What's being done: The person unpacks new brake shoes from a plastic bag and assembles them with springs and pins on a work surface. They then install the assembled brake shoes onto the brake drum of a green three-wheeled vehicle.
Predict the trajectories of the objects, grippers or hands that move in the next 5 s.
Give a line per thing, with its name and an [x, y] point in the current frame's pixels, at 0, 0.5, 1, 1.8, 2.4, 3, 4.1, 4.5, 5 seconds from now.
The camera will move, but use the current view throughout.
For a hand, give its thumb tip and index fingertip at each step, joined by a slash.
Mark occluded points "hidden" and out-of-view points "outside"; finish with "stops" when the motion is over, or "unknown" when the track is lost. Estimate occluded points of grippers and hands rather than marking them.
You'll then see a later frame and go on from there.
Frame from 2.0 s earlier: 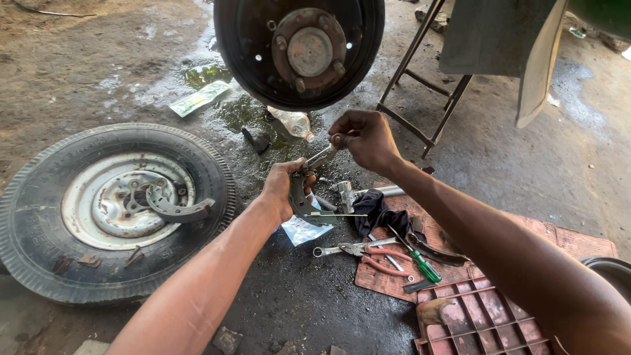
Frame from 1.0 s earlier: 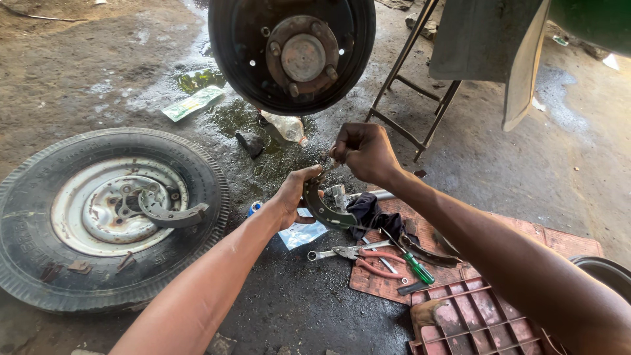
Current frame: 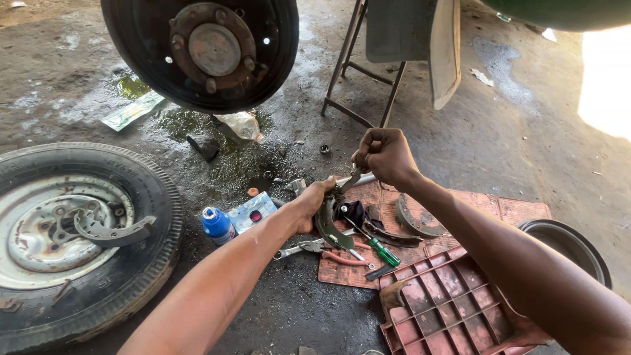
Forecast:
dark green curved brake shoe: [326, 225] [318, 225] [317, 214] [325, 227] [241, 258] [249, 269] [269, 254] [267, 253] [258, 243]
dark green curved brake shoe: [111, 236] [111, 236] [111, 236] [111, 236] [111, 236] [101, 239] [341, 217] [333, 218] [331, 219]
thin metal hold-down pin: [355, 253] [344, 231] [344, 228] [352, 248] [282, 268] [273, 290] [286, 279] stops
silver brake adjuster rod: [349, 181] [342, 181] [336, 172] [345, 163] hidden hidden hidden hidden hidden
left hand: [331, 176]/[337, 198] [329, 181]/[327, 195] [327, 168]/[327, 187] [341, 173]/[341, 184] [277, 201]/[269, 215] [281, 211]/[284, 211] [315, 212]/[299, 224] [307, 212]/[289, 219] [305, 216]/[288, 203]
right hand: [362, 157]/[363, 156] [361, 161]/[358, 159] [349, 161]/[347, 163] [354, 151]/[357, 148] [237, 163]/[242, 157] [117, 245]/[124, 232] [325, 177]/[321, 204] [306, 178]/[314, 211] [298, 179]/[306, 210]

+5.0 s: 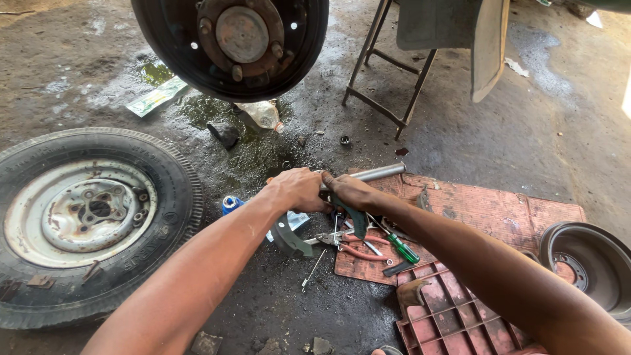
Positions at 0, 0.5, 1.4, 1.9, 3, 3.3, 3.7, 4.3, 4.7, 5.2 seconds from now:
dark green curved brake shoe: [284, 235] [286, 227] [286, 214] [276, 213] [261, 223] [267, 224] [279, 215] [288, 204] [294, 205] [296, 205]
dark green curved brake shoe: [356, 214] [352, 214] [342, 199] [341, 200] [348, 193] [359, 183] [354, 175] [353, 163] stops
left hand: [332, 211]/[315, 197] [320, 202]/[303, 200] [313, 179]/[299, 178] [299, 181]/[288, 189] [305, 185]/[276, 195] [300, 179]/[285, 195] [301, 176]/[294, 190] [309, 156]/[292, 170] [312, 158]/[301, 161] [315, 163]/[306, 165]
right hand: [325, 173]/[331, 203] [326, 186]/[323, 197] [325, 170]/[321, 179] [318, 179]/[316, 181] [328, 178]/[324, 173] [335, 163]/[333, 161] [322, 167]/[324, 155] [331, 156]/[334, 143] [326, 155]/[328, 143] [322, 150]/[323, 143]

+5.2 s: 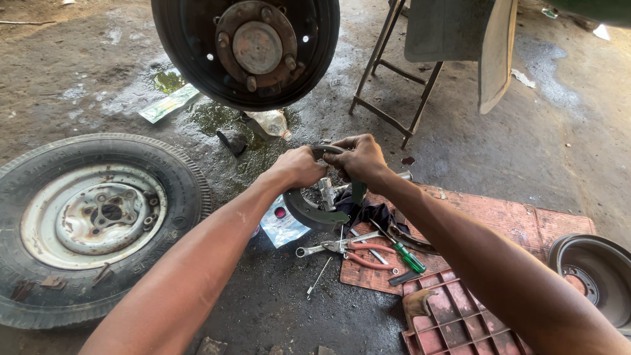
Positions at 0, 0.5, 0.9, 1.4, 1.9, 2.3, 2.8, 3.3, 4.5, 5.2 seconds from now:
dark green curved brake shoe: [302, 211] [299, 209] [301, 212] [302, 210] [300, 209] [309, 200] [316, 190] [316, 202] [331, 223] [330, 226]
dark green curved brake shoe: [355, 173] [355, 167] [355, 170] [351, 163] [352, 169] [358, 169] [368, 167] [378, 183] [374, 200] [378, 211]
left hand: [321, 170]/[311, 171] [326, 165]/[300, 176] [321, 160]/[300, 171] [321, 155]/[302, 169] [324, 160]/[300, 172] [320, 179]/[316, 161] [314, 158]/[316, 160] [321, 157]/[324, 166] [331, 186]/[335, 194] [326, 191]/[333, 197]
right hand: [327, 157]/[329, 150] [329, 153]/[333, 145] [332, 155]/[330, 145] [335, 155]/[332, 132] [338, 154]/[336, 139] [343, 152]/[344, 142] [357, 150]/[359, 137] [365, 166]/[363, 154] [351, 230]/[346, 222] [366, 189]/[363, 187]

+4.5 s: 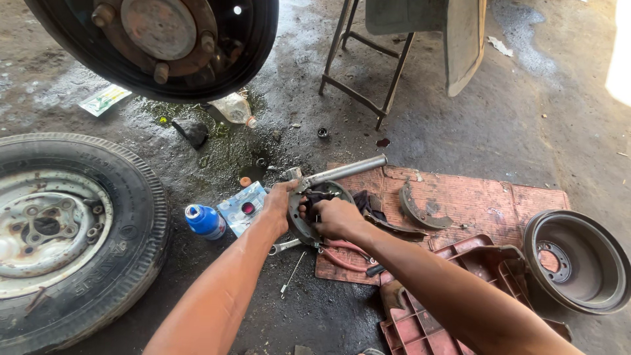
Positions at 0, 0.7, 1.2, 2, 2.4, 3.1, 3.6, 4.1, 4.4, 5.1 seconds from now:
dark green curved brake shoe: [343, 193] [348, 205] [348, 210] [346, 203] [346, 203] [347, 206] stops
silver brake adjuster rod: hidden [319, 180] [307, 185] [309, 164] [310, 167] [304, 188] [300, 190] [300, 191] [298, 189] [306, 189]
left hand: [296, 181]/[301, 190] [291, 186]/[299, 192] [286, 184]/[298, 190] [285, 184]/[298, 190] [285, 184]/[298, 191] [282, 185]/[295, 193] [281, 184]/[293, 195] [283, 189]/[295, 195] [279, 184]/[293, 193] [298, 184]/[297, 197]
right hand: [319, 228]/[314, 219] [333, 183]/[331, 181] [318, 184]/[306, 186] [318, 163]/[314, 164] [319, 170]/[316, 170] [320, 183]/[312, 182] [310, 187]/[314, 183] [308, 187]/[310, 184] [305, 186]/[308, 182] [319, 189]/[312, 182]

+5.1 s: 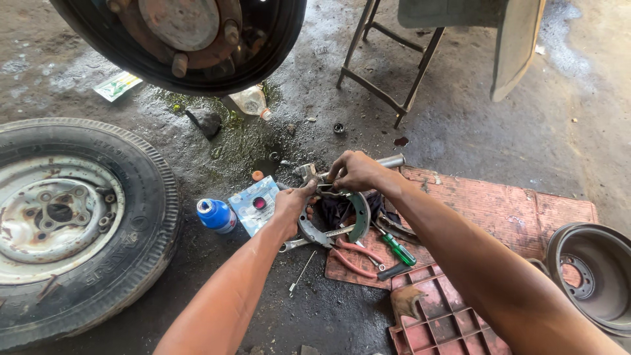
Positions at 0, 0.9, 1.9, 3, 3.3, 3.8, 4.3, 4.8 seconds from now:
dark green curved brake shoe: [307, 228] [307, 222] [310, 222] [322, 220] [327, 221] [327, 219] [306, 215] [296, 211]
dark green curved brake shoe: [362, 209] [373, 201] [368, 180] [367, 168] [360, 172] [361, 169] [373, 170] [376, 173]
silver brake adjuster rod: [322, 186] [329, 180] [329, 166] [329, 159] [327, 162] [326, 156] stops
left hand: [315, 181]/[313, 194] [311, 179]/[313, 187] [326, 173]/[319, 184] [325, 166]/[326, 164] [324, 172]/[323, 167] [323, 167]/[322, 160] [323, 170]/[326, 161] [320, 164]/[326, 163]
right hand: [337, 187]/[330, 179] [358, 182]/[351, 169] [355, 174]/[349, 148] [353, 159]/[353, 136] [347, 159]/[346, 139] [346, 156]/[347, 137] [351, 156]/[346, 141] [346, 160]/[342, 142]

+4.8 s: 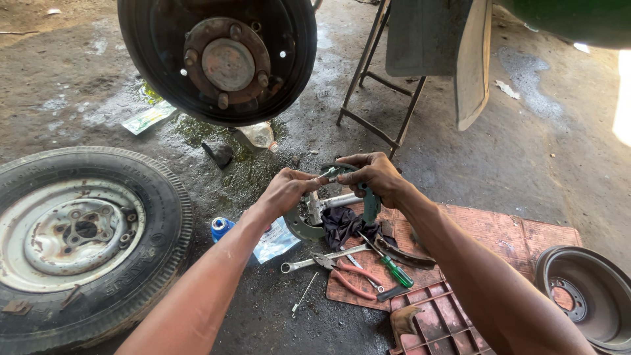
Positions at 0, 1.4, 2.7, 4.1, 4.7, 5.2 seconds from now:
dark green curved brake shoe: [299, 225] [295, 222] [304, 216] [313, 259] [297, 241] [293, 237]
dark green curved brake shoe: [368, 190] [358, 184] [358, 183] [359, 228] [345, 217] [342, 215]
red-handled pliers: [342, 270] [342, 270] [342, 270] [342, 270] [343, 270] [382, 227]
silver brake adjuster rod: [324, 175] [322, 165] [331, 169] [334, 208] [324, 200] [322, 199]
left hand: [320, 183]/[325, 183] [324, 164]/[315, 187] [331, 169]/[319, 186] [340, 216]/[332, 212] [332, 204]/[321, 194] [327, 203]/[320, 195]
right hand: [342, 179]/[338, 164] [337, 161]/[339, 164] [344, 162]/[334, 162] [346, 216]/[341, 207] [358, 263]/[356, 259] [397, 223]/[397, 227]

